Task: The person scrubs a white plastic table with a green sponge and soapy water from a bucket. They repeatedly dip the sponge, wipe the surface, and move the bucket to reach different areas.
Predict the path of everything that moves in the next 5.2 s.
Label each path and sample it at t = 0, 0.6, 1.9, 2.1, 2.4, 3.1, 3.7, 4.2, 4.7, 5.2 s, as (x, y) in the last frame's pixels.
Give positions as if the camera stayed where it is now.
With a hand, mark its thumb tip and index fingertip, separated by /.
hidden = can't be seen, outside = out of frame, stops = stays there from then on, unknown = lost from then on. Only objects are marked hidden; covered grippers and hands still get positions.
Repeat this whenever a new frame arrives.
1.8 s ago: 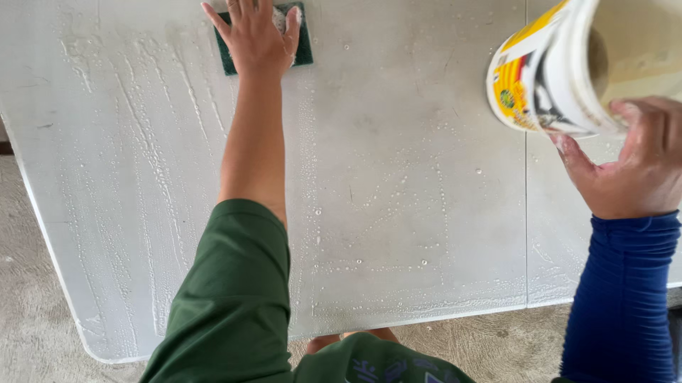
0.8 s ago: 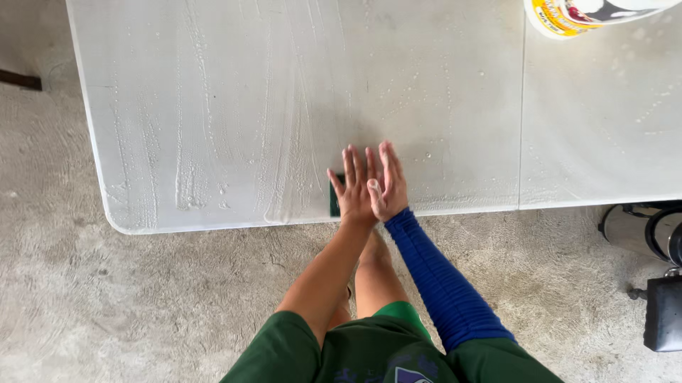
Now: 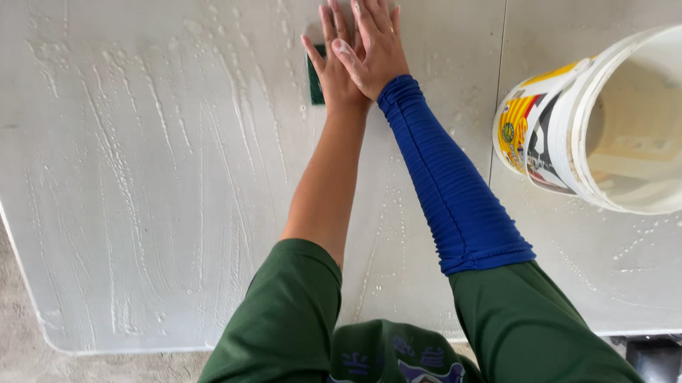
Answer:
green scouring sponge: (346, 72) (383, 249) (395, 63) (405, 120) (435, 231) (543, 227) (637, 66) (598, 185) (595, 268) outside
left hand: (379, 50)/(355, 5) (407, 229)/(379, 203) (400, 44)/outside (412, 94)/(399, 53) (439, 215)/(429, 186) (548, 215)/(554, 179) (645, 47)/outside (604, 172)/(606, 136) (594, 256)/(592, 223) outside
right hand: (333, 42)/outside (380, 242)/(398, 196) (391, 49)/(406, 6) (396, 107)/(415, 60) (428, 227)/(445, 189) (549, 217)/(561, 185) (654, 46)/(660, 7) (606, 179)/(618, 142) (598, 260)/(604, 226) outside

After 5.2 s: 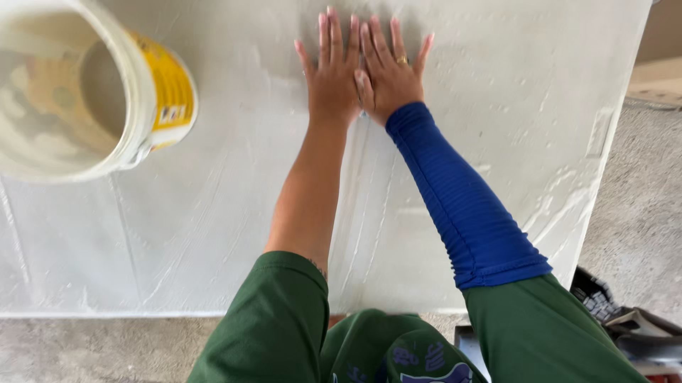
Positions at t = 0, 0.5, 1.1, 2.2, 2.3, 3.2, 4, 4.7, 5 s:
green scouring sponge: (360, 85) (384, 48) (414, 256) (454, 21) (455, 25) (481, 244) (538, 5) (499, 247) (498, 251)
left hand: (366, 61)/(355, 12) (387, 38)/outside (414, 242)/(407, 211) outside outside (486, 229)/(482, 199) outside (505, 235)/(500, 204) (504, 236)/(503, 205)
right hand: (357, 68)/(365, 24) (376, 32)/outside (415, 245)/(418, 215) outside (463, 1)/outside (489, 231)/(490, 203) outside (506, 239)/(511, 211) (507, 239)/(512, 212)

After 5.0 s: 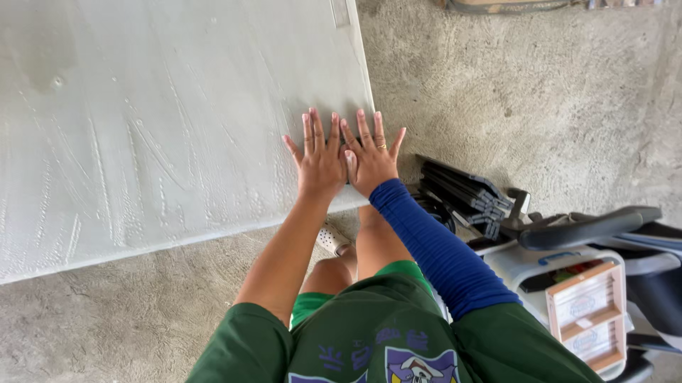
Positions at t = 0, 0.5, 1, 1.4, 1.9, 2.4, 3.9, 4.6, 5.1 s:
green scouring sponge: (344, 162) outside outside (365, 117) (202, 217) (57, 236) outside outside outside
left hand: (344, 145)/(332, 114) outside outside (363, 104)/(350, 68) (197, 202)/(165, 188) (47, 227)/(12, 229) outside outside outside
right hand: (349, 147)/(344, 118) outside outside (367, 114)/(369, 78) (203, 207)/(183, 181) (39, 233)/(7, 218) outside outside outside

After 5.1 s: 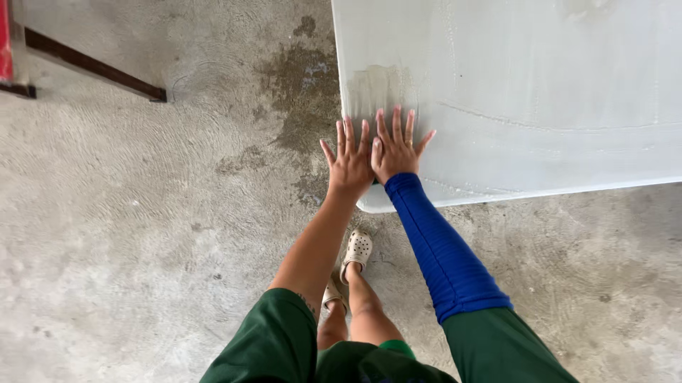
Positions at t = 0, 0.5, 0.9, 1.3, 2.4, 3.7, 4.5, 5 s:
green scouring sponge: (373, 162) (361, 78) (360, 20) outside outside outside outside outside
left hand: (377, 155)/(363, 124) (365, 66)/(355, 36) (374, 10)/outside outside outside outside outside outside
right hand: (375, 136)/(379, 106) (368, 54)/(375, 24) (377, 3)/outside outside (424, 46)/(460, 32) (421, 25)/(459, 12) (416, 25)/(455, 14) (415, 22)/(454, 12)

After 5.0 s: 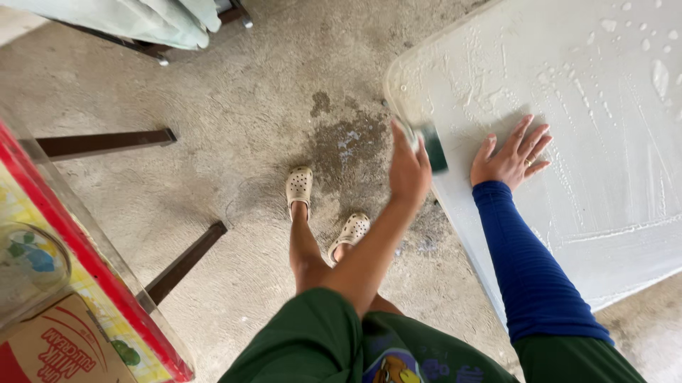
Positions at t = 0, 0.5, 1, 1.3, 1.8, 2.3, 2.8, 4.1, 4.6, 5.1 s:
green scouring sponge: (426, 149) (427, 149) (420, 124) (414, 78) (444, 71) outside outside outside outside outside
left hand: (417, 136)/(391, 117) (418, 132)/(389, 118) (413, 110)/(379, 102) (414, 61)/(396, 55) (455, 58)/(438, 44) outside (584, 17)/outside outside outside outside
right hand: (492, 136)/(533, 116) (491, 136)/(533, 116) (491, 136)/(533, 116) (487, 139)/(527, 119) (474, 154)/(515, 133) (444, 165)/(486, 147) (486, 113)/(516, 103) outside outside outside

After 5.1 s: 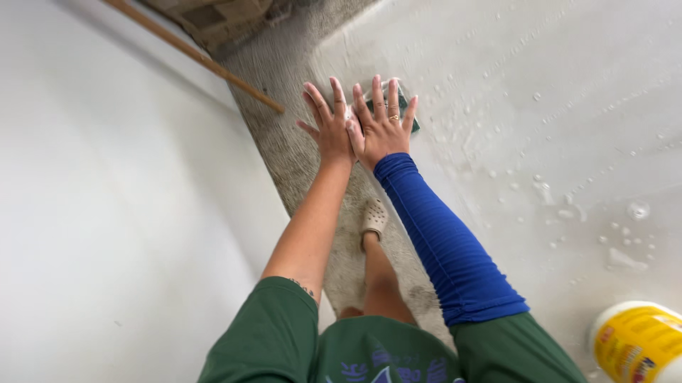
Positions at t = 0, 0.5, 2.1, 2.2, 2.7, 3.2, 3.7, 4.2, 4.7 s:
green scouring sponge: (382, 115) (365, 67) (652, 358) (652, 358) outside outside (522, 266) (533, 297) (487, 340)
left hand: (362, 101)/(334, 71) (346, 48)/(331, 4) (443, 229)/(465, 194) (442, 228)/(464, 194) (443, 235)/(467, 199) (450, 238)/(473, 203) (450, 224)/(471, 199) (449, 228)/(470, 202) (438, 217)/(457, 193)
right hand: (351, 121)/(358, 86) (341, 63)/(352, 30) outside (656, 355)/(681, 357) (608, 315)/(616, 314) outside (507, 240)/(553, 234) (506, 274)/(546, 264) (470, 325)/(496, 307)

